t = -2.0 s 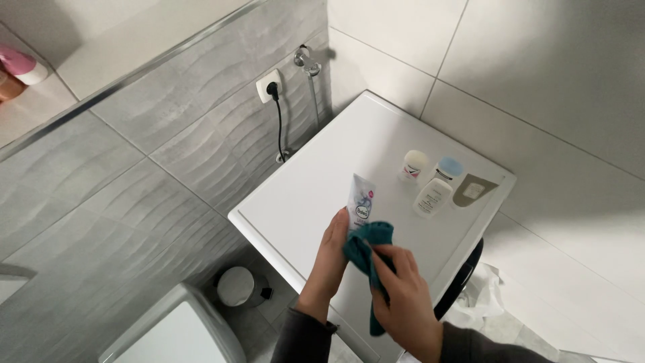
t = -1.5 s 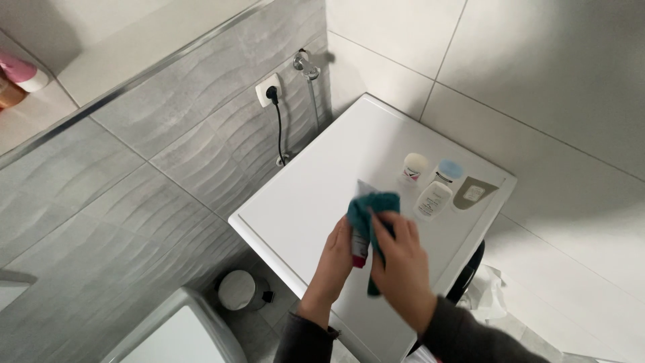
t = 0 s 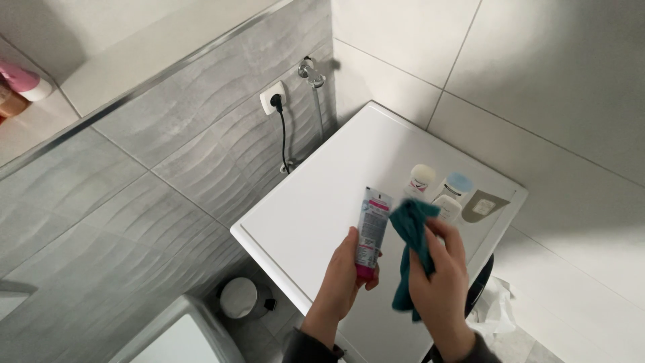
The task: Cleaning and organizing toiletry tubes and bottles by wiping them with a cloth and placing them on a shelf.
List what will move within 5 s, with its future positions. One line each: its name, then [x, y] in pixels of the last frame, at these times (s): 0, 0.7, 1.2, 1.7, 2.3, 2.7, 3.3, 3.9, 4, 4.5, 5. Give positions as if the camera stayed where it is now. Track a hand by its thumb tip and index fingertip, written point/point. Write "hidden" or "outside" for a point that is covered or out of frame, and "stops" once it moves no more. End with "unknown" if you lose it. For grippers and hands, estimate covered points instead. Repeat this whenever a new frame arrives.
white tube with magenta cap: [372, 232] [371, 239] [365, 245] [366, 220] [367, 224] [368, 224] [366, 228] [366, 227] [371, 215] [364, 227] [370, 216]
teal cloth: [413, 237] [387, 202] [381, 226] [378, 248] [384, 243] [376, 261] [376, 268] [373, 264] [377, 243] [373, 268] [374, 251]
left hand: [352, 228]/[377, 241] [354, 229]/[374, 244] [349, 228]/[365, 243] [346, 227]/[359, 247] [349, 228]/[364, 247] [346, 228]/[376, 227] [345, 229]/[371, 224] [345, 228]/[372, 224] [350, 226]/[361, 249] [344, 228]/[370, 223] [349, 225]/[361, 249]
right hand: [416, 246]/[417, 225] [395, 227]/[388, 201] [391, 254]/[381, 225] [388, 283]/[378, 252] [394, 277]/[384, 246] [391, 297]/[371, 261] [389, 303]/[372, 270] [385, 301]/[371, 268] [388, 277]/[380, 248] [382, 298]/[375, 273] [387, 288]/[370, 249]

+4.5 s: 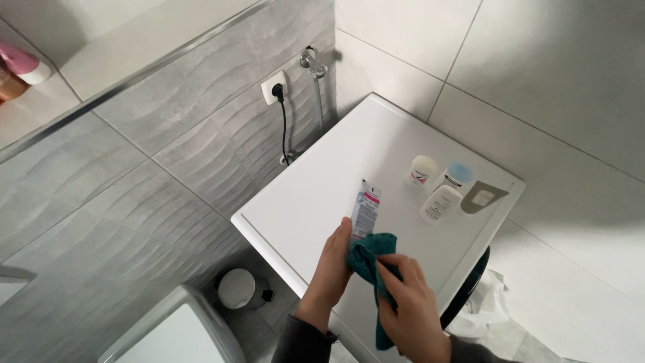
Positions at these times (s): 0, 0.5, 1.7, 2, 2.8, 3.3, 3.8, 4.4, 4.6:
white tube with magenta cap: [365, 218] [371, 206] [372, 209] [377, 233] [376, 206] [380, 195] [373, 241] [315, 199] [283, 184]
teal cloth: [373, 258] [375, 240] [378, 248] [397, 198] [377, 243] [383, 222] [385, 201] [375, 253] [358, 255]
left hand: [345, 219]/[371, 215] [350, 215]/[361, 239] [349, 219]/[372, 218] [362, 219]/[379, 232] [352, 217]/[379, 226] [356, 219]/[377, 224] [358, 220]/[377, 239] [308, 209]/[330, 203] [294, 202]/[299, 184]
right hand: [382, 288]/[375, 263] [387, 278]/[371, 239] [393, 281]/[368, 253] [406, 228]/[391, 197] [385, 282]/[370, 244] [390, 260]/[379, 218] [392, 228]/[384, 191] [384, 279]/[379, 250] [360, 281]/[365, 261]

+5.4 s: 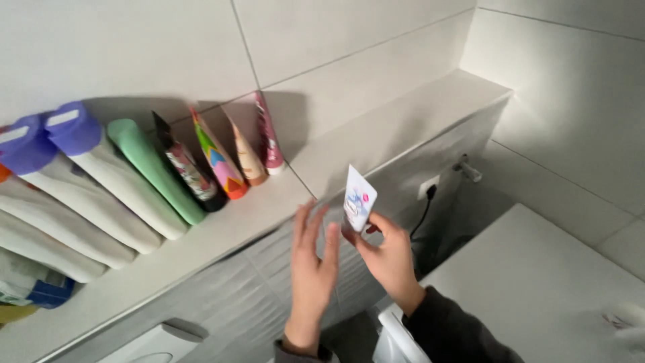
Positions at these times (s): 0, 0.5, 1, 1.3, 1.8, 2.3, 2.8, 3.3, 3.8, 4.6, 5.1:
white tube with magenta cap: [358, 202] [302, 137] [291, 130] [288, 129] [290, 132] [292, 147] stops
olive-green tube with white cap: outside outside outside outside outside outside outside outside outside [600, 361] outside
left hand: [334, 229]/[328, 208] [319, 225]/[291, 188] [317, 220]/[288, 185] [317, 221]/[289, 186] [316, 222]/[291, 187] [315, 221]/[292, 190] [459, 272]/[446, 241] [584, 344]/[572, 306] outside/[592, 344] [523, 319]/[566, 346] [516, 320]/[551, 345]
right hand: [345, 230]/[354, 223] [300, 166]/[310, 153] [297, 160]/[296, 152] [295, 160]/[295, 154] [297, 164]/[295, 154] [326, 195]/[335, 178] [489, 294]/[508, 266] outside outside outside/[517, 347] [583, 350]/[583, 326]

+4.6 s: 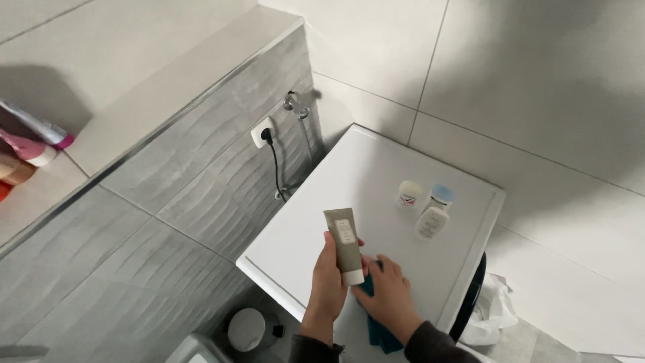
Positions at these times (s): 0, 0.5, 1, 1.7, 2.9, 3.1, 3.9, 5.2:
teal cloth: [375, 315] [372, 247] [343, 269] [345, 240] [358, 236] [353, 270] [354, 271] [361, 233]
olive-green tube with white cap: [346, 245] [325, 252] [326, 238] [335, 266] [346, 271] [337, 248] [340, 246] [349, 268]
left hand: [325, 232]/[363, 243] [313, 235]/[348, 247] [314, 235]/[345, 229] [324, 236]/[355, 231] [334, 239]/[364, 245] [325, 239]/[353, 241] [326, 236]/[355, 242] [339, 236]/[365, 249]
right hand: [352, 288]/[364, 259] [376, 241]/[375, 222] [363, 297]/[343, 268] [365, 255]/[348, 227] [379, 248]/[361, 222] [377, 296]/[351, 260] [379, 296]/[353, 264] [383, 247]/[365, 222]

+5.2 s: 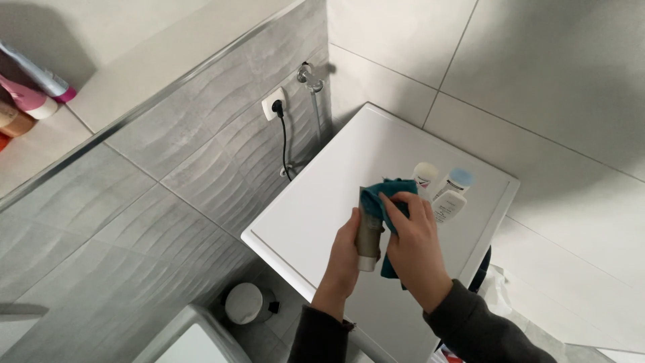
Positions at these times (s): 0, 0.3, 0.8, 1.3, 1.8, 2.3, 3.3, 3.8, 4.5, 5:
teal cloth: [385, 200] [372, 254] [372, 247] [382, 220] [389, 202] [390, 204] [375, 252] [376, 223] [420, 262] [401, 205]
olive-green tube with white cap: [370, 234] [355, 218] [359, 216] [365, 239] [373, 235] [372, 235] [359, 218] [364, 200] [346, 233] [377, 222]
left hand: [356, 207]/[381, 222] [337, 206]/[365, 210] [343, 205]/[368, 217] [353, 205]/[368, 228] [361, 206]/[386, 211] [359, 200]/[383, 223] [342, 207]/[372, 219] [349, 208]/[370, 222] [352, 222]/[348, 219] [357, 205]/[389, 218]
right hand: [399, 222]/[383, 194] [389, 284]/[365, 252] [386, 275]/[366, 242] [393, 249]/[378, 212] [397, 223]/[387, 194] [402, 227]/[383, 197] [394, 286]/[369, 249] [393, 251]/[372, 217] [426, 247]/[427, 229] [407, 211]/[402, 194]

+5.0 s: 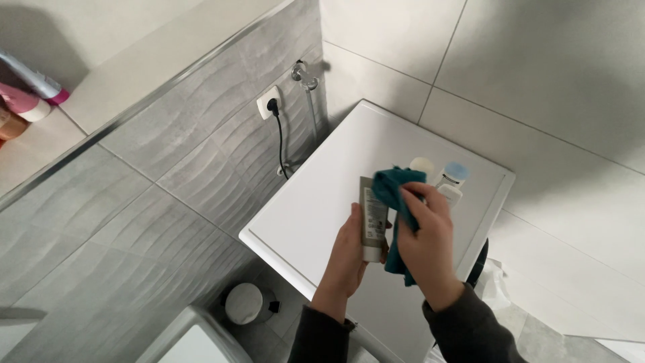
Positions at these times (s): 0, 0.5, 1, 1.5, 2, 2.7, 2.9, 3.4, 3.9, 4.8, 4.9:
teal cloth: [397, 202] [382, 211] [374, 239] [374, 243] [374, 219] [373, 239] [390, 203] [388, 218] [383, 236] [381, 206] [377, 232]
olive-green tube with white cap: [373, 220] [368, 196] [353, 205] [355, 207] [361, 198] [354, 207] [368, 219] [365, 213] [361, 205] [366, 229] [361, 202]
left hand: [353, 202]/[385, 216] [351, 199]/[371, 218] [337, 202]/[367, 197] [339, 203]/[368, 200] [345, 203]/[363, 228] [338, 203]/[364, 196] [352, 203]/[374, 219] [350, 201]/[376, 209] [345, 201]/[370, 195] [352, 202]/[377, 199] [345, 202]/[371, 195]
right hand: [402, 208]/[397, 191] [395, 235]/[379, 209] [393, 264]/[368, 239] [386, 262]/[371, 246] [390, 247]/[370, 219] [388, 263]/[367, 240] [401, 220]/[390, 202] [400, 239]/[388, 219] [394, 255]/[379, 237] [392, 230]/[377, 203] [391, 258]/[374, 232]

